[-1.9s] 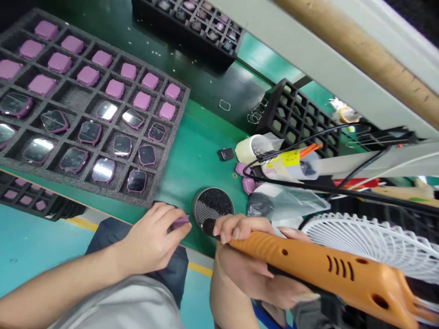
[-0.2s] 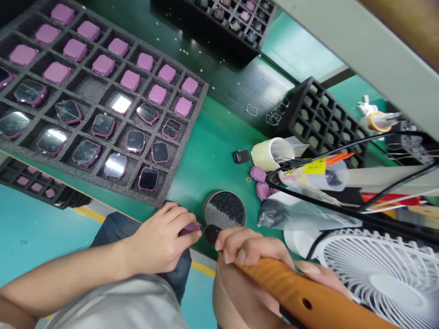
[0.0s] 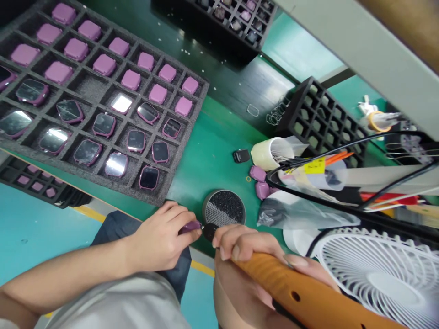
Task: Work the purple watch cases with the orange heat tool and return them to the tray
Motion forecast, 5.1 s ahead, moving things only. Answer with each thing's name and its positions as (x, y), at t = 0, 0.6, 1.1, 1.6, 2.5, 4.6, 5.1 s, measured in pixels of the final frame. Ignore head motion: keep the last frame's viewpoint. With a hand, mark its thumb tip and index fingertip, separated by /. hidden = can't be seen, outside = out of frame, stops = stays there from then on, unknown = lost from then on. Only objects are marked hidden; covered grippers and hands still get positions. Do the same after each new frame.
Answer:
orange electric tool: (295, 291) (382, 313) (354, 298) (355, 300) (343, 303) outside outside
left hand: (189, 235)/(201, 232) (179, 236)/(201, 228) (189, 236)/(200, 228) (194, 237)/(199, 228) (194, 239)/(201, 233) unknown
right hand: outside/(299, 265) outside/(343, 264) outside/(314, 252) outside/(313, 253) outside/(309, 260) (314, 327)/(300, 266) unknown

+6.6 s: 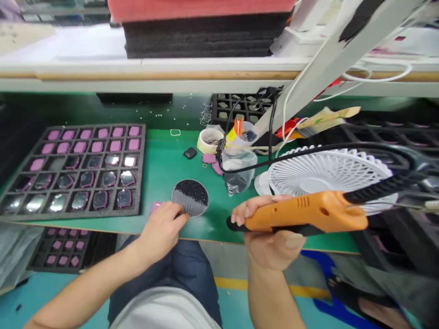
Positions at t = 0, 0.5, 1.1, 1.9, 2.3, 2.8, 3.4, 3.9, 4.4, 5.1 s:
orange electric tool: (302, 213) (252, 187) (226, 187) (212, 194) (194, 191) (185, 197) (202, 192) (227, 184) (222, 182) (215, 194)
purple watch case: (157, 208) (159, 210) (164, 214) (172, 219) stops
left hand: (178, 218)/(188, 219) (162, 214)/(163, 207) (169, 223)/(172, 213) (173, 226)/(178, 221) (173, 225)/(177, 220) (174, 225)/(177, 220) (175, 226)/(177, 220) (178, 231)/(177, 219) (176, 230)/(177, 222) (180, 233)/(179, 222)
right hand: (293, 238)/(276, 202) (252, 202)/(238, 179) (227, 200)/(216, 179) (227, 208)/(194, 185) (199, 208)/(183, 185) (187, 211)/(175, 189) (212, 211)/(186, 185) (234, 197)/(211, 177) (230, 193)/(209, 175) (239, 207)/(198, 183)

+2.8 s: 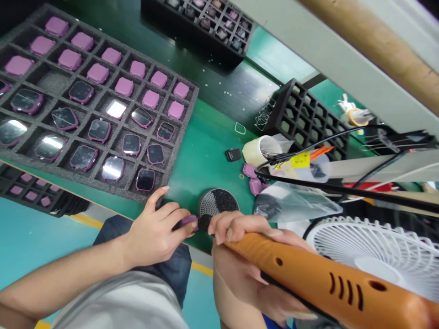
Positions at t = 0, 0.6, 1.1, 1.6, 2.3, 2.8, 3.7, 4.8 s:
orange electric tool: (319, 281) (334, 274) (353, 264) (339, 251) (366, 295) (331, 278) (342, 281) (372, 270)
left hand: (189, 229)/(195, 225) (191, 230)/(194, 224) (192, 237)/(194, 222) (189, 234)/(193, 225) (193, 239)/(196, 227) (193, 237)/(196, 227) (193, 236)/(195, 226) (187, 229)/(197, 225)
right hand: (324, 316)/(273, 237) (351, 321)/(285, 234) (359, 290)/(312, 229) (353, 279)/(303, 220) outside/(320, 247) outside/(282, 236) (353, 315)/(299, 236) (393, 308)/(374, 240)

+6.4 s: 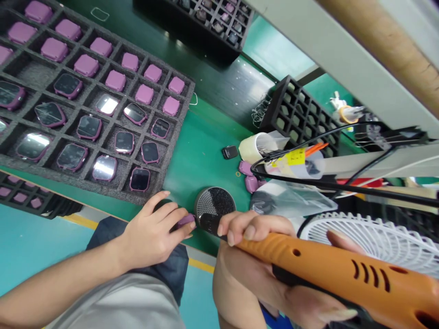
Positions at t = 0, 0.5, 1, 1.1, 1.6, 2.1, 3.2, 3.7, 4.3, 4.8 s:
orange electric tool: (333, 271) (313, 276) (359, 280) (372, 282) (333, 238) (328, 239) (333, 268) (316, 271) (373, 273) (332, 235)
right hand: (370, 312)/(332, 229) (321, 321)/(319, 249) unknown

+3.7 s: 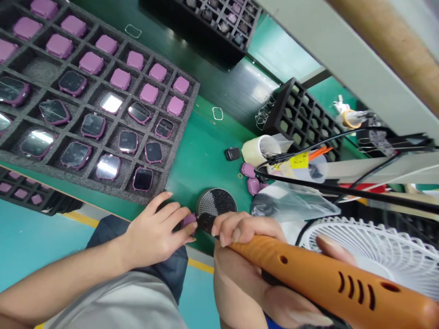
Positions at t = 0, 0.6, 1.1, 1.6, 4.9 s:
orange electric tool: (322, 278) (381, 281) (338, 241) (354, 254) (428, 324)
purple watch case: (188, 220) (186, 217) (189, 224) (188, 221) (38, 68)
purple watch case: (6, 49) hidden hidden hidden (127, 152)
left hand: (192, 235)/(194, 226) (191, 236)/(193, 223) (185, 231)/(193, 222) (182, 229)/(195, 226) (127, 166)/(124, 141)
right hand: outside/(318, 250) (400, 328)/(370, 246) (371, 277)/(337, 214) (387, 294)/(358, 226) outside/(423, 273)

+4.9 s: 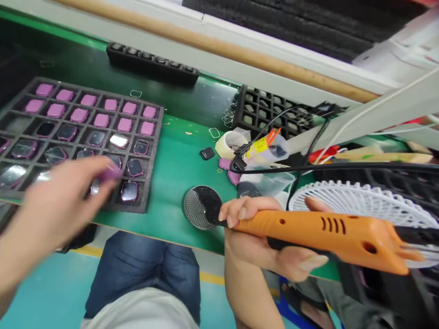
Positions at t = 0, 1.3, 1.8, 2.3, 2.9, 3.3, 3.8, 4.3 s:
orange electric tool: (316, 234) (230, 226) hidden hidden (266, 200) (266, 199) (286, 216) (262, 236)
purple watch case: (110, 171) (176, 225) (176, 225) (177, 223) (179, 223) (179, 223) (178, 217) (177, 216)
left hand: (113, 182)/(107, 163) (175, 235)/(184, 225) (176, 234)/(184, 225) (178, 236)/(185, 224) (179, 234)/(184, 225) (181, 234)/(185, 226) (182, 230)/(185, 219) (181, 223)/(183, 220)
right hand: (331, 269)/(310, 201) (239, 259)/(228, 204) unknown

